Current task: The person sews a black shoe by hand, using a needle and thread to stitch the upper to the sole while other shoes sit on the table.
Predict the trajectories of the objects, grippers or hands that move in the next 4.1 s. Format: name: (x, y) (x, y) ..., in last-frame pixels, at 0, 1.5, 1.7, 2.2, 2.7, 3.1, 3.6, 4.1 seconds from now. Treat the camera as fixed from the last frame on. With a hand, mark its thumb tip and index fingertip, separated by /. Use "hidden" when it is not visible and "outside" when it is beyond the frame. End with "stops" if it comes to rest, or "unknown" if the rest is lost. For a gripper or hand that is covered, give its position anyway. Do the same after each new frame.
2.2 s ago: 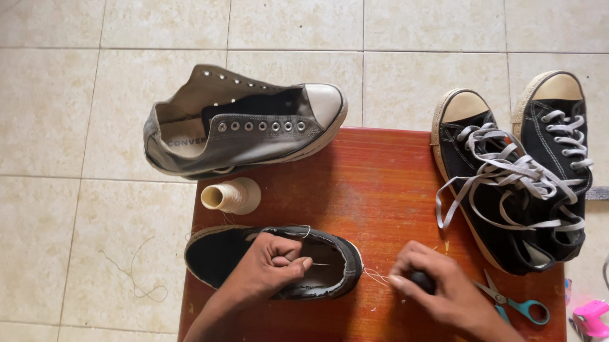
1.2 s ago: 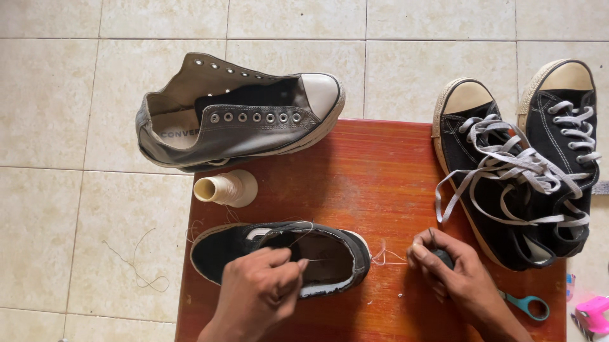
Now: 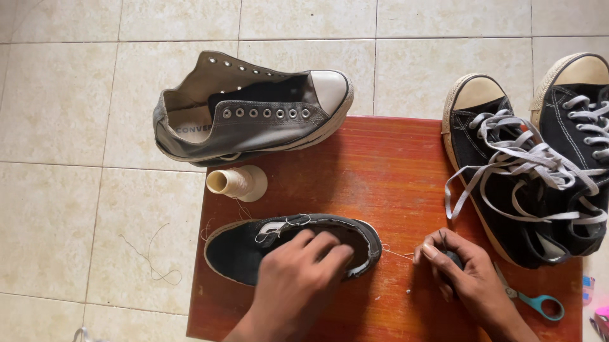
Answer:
black sneaker with white side stripe: (292, 250) (293, 250) (293, 250) (295, 246) (298, 250) (319, 249) (307, 252) (307, 253)
black-handled stitching awl: (450, 258) (446, 262) (446, 259) (444, 260) (445, 262) (440, 273) stops
left hand: (335, 246)/(343, 258) (354, 253)/(327, 266) (348, 257)/(322, 264) (347, 253)/(313, 262) (352, 254)/(320, 273) (345, 222)/(315, 254) (265, 221)/(241, 265) (307, 221)/(316, 227)
right hand: (427, 246)/(423, 261) (420, 254)/(430, 272) (425, 252)/(431, 270) (422, 253)/(424, 267) (422, 254)/(430, 270) (412, 269)/(414, 278) (416, 269)/(415, 276) (410, 269)/(411, 278)

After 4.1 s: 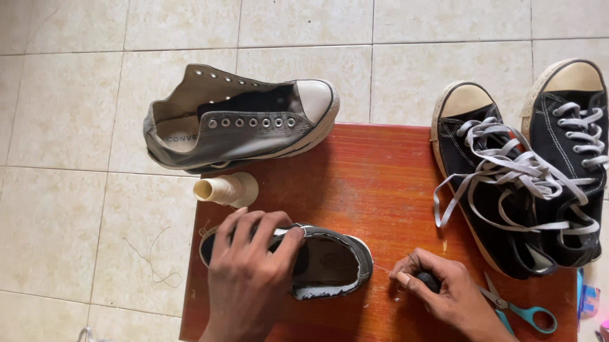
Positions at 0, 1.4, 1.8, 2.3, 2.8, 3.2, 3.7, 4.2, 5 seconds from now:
black-handled stitching awl: (426, 280) (428, 273) (415, 276) (412, 276) (410, 275) (407, 279) (398, 289) (393, 286) (387, 284)
left hand: (286, 229)/(296, 235) (340, 259)/(336, 269) (347, 263)/(341, 263) (343, 259)/(339, 259) (346, 261)/(339, 260) (348, 269)/(340, 264) (352, 278)/(333, 283) (351, 269)/(335, 278) (371, 268)/(349, 279)
right hand: (397, 276)/(399, 285) (415, 269)/(394, 247) (399, 274)/(389, 260) (390, 274)/(388, 265) (390, 273)/(387, 265) (391, 275)/(392, 270) (388, 288)/(393, 286) (384, 286)/(400, 287) (378, 281)/(391, 284)

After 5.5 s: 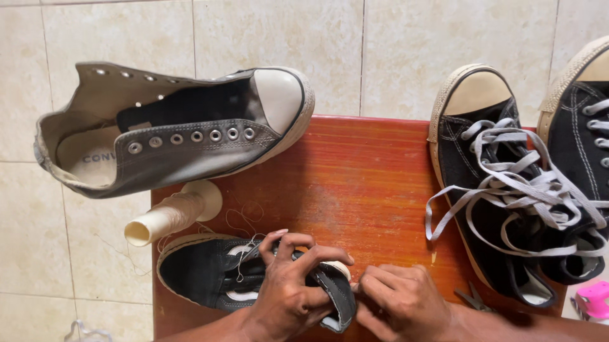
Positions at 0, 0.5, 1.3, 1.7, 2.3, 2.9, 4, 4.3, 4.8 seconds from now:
black-handled stitching awl: (368, 301) (364, 301) (382, 288) (380, 290) (383, 295) (384, 293) (377, 294) (377, 300) (378, 308)
white sewing thread: (355, 283) hidden hidden hidden (368, 263) (368, 263) (362, 272) (367, 260) (366, 261)
left hand: (356, 289)/(341, 302) (343, 288)/(332, 301) (325, 298)/(322, 299) (317, 295)/(315, 304) (324, 287)/(312, 305) (322, 297)/(315, 306) (310, 304)/(304, 318) (322, 287)/(320, 293) (310, 285)/(312, 288)
right hand: (351, 299)/(368, 299) (359, 305)/(365, 299) (367, 287)/(365, 279) (373, 294)/(365, 286) (368, 288)/(368, 276) (368, 285)/(370, 279) (362, 290)/(365, 281) (362, 290)/(362, 284) (363, 293)/(366, 290)

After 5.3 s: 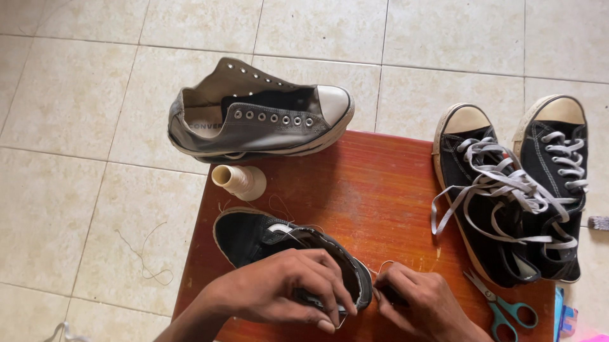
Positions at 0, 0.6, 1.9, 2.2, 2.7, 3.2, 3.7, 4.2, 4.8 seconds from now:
black-handled stitching awl: (392, 294) (394, 296) (390, 297) (388, 292) (401, 295) (415, 297) (430, 300) (437, 305) (427, 297)
white sewing thread: (383, 265) (382, 267) (382, 267) (384, 263) (384, 267) (381, 276) (387, 280) (386, 276) (384, 280)
left hand: (336, 330)/(335, 328) (341, 279)/(332, 281) (342, 294)/(332, 286) (326, 289)/(328, 280) (330, 287)/(327, 282) (334, 286)/(339, 277) (338, 280)/(321, 279) (334, 280)/(315, 291) (335, 280)/(315, 289)
right hand: (378, 292)/(381, 288) (375, 296)/(379, 294) (377, 296)/(377, 291) (377, 289)/(378, 282) (374, 297)/(383, 289) (373, 288)/(399, 294) (403, 293)/(443, 304) (402, 301)/(409, 298) (399, 300)/(403, 311)

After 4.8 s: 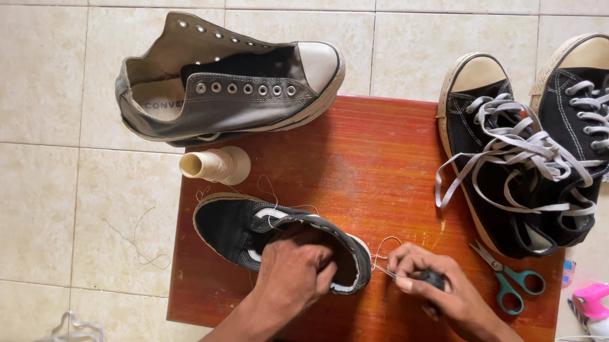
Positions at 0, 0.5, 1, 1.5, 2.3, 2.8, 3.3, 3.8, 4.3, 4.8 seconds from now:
black-handled stitching awl: (429, 279) (447, 283) (433, 274) (402, 280) (437, 257) (452, 254) (444, 260) (454, 260) (406, 259) (438, 256)
white sewing thread: (383, 259) (387, 265) (388, 259) (385, 251) (382, 260) (390, 258) (396, 255) (397, 253) (381, 249) (388, 252)
left hand: (331, 263)/(311, 274) (331, 264)/(313, 277) (330, 260)/(307, 273) (332, 258)/(306, 274) (328, 254)/(318, 265) (330, 254)/(319, 263) (257, 239)/(242, 264) (295, 239)/(298, 241) (342, 247)/(340, 251) (336, 257)/(330, 252)
right hand: (400, 284)/(404, 294) (417, 285)/(427, 301) (411, 271)/(413, 267) (377, 274)/(379, 265) (416, 257)/(419, 263) (435, 254)/(433, 257) (419, 253)/(430, 267) (422, 253)/(428, 260) (387, 257)/(385, 249) (409, 256)/(423, 270)

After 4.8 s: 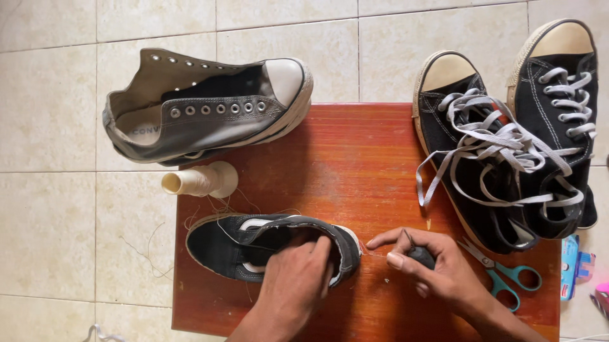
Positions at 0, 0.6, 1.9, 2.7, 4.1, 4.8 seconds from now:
black sneaker with white side stripe: (273, 250) (272, 252) (290, 253) (362, 234) (283, 263) (281, 264)
black-handled stitching awl: (419, 256) (416, 250) (364, 249) (459, 258) (423, 317) (418, 325)
white sewing thread: (374, 254) (368, 251) (261, 292) (295, 265) (382, 309) (382, 309)
left hand: (327, 262)/(321, 257) (329, 267)/(305, 277) (204, 275)/(184, 314) (276, 275)/(267, 269) (339, 316)/(320, 326) (338, 323)/(323, 321)
right hand: (389, 258)/(405, 271) (389, 247)/(395, 261) (342, 251)/(359, 252) (428, 257)/(424, 251) (400, 318)/(392, 302) (393, 326)/(387, 310)

